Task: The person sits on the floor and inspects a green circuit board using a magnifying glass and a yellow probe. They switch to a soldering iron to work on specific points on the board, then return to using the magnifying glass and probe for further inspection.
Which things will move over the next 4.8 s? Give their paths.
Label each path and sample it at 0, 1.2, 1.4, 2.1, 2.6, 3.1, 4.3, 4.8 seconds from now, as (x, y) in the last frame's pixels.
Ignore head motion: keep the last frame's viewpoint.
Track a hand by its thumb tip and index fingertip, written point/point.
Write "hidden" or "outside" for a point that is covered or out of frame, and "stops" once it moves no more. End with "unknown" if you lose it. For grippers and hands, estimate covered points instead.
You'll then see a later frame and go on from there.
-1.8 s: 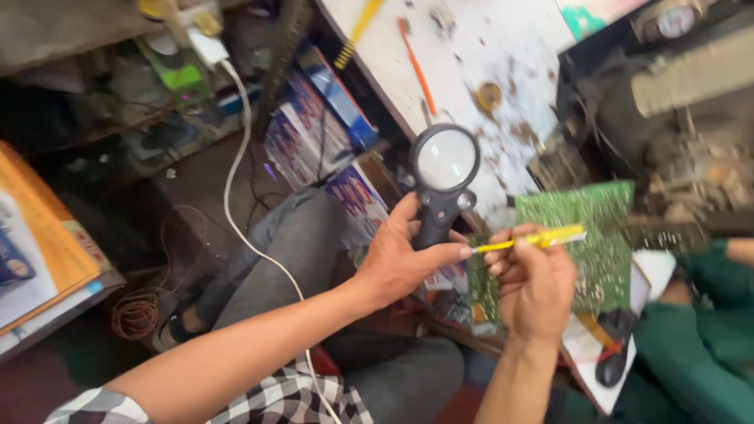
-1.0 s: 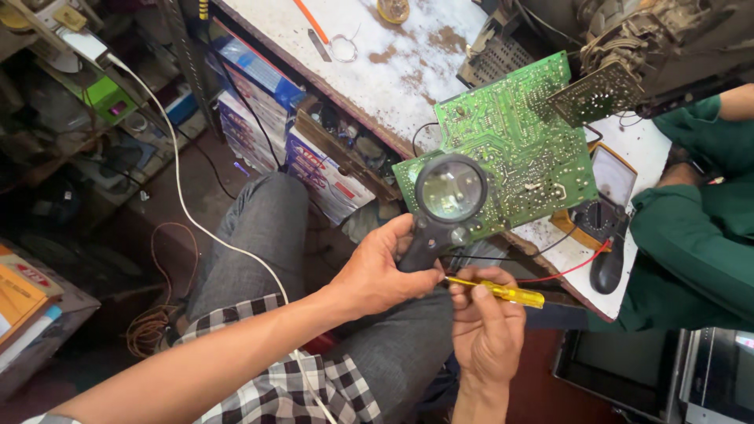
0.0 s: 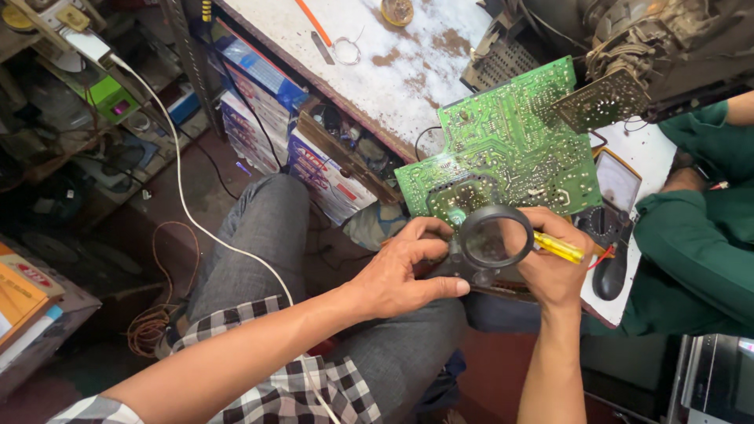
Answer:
yellow screwdriver probe: (536, 238) (529, 234) (533, 234) (505, 270) (505, 273) (504, 275) (534, 233) (532, 233)
right hand: (506, 222)/(510, 217) (497, 221)/(503, 217) (500, 220)/(506, 217) (477, 238)/(491, 231) (475, 238)/(489, 231) (474, 245)/(489, 235) (501, 226)/(505, 221) (501, 226)/(506, 222)

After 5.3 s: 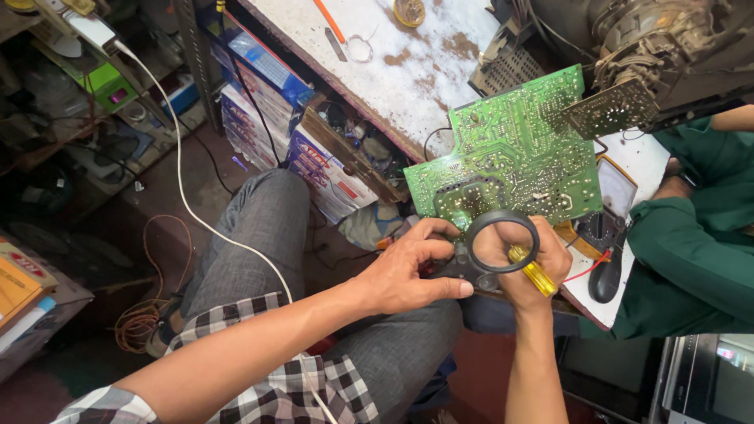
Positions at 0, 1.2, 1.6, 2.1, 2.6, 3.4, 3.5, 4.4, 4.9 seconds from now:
yellow screwdriver probe: (524, 263) (542, 241) (540, 239) (514, 270) (506, 274) (510, 273) (507, 270) (516, 269) (520, 269)
right hand: (495, 231)/(505, 230) (506, 226)/(512, 223) (506, 227)/(514, 223) (484, 234)/(498, 234) (474, 241)/(490, 241) (480, 235)/(494, 237) (479, 237)/(492, 234) (487, 244)/(499, 233) (493, 247)/(500, 233)

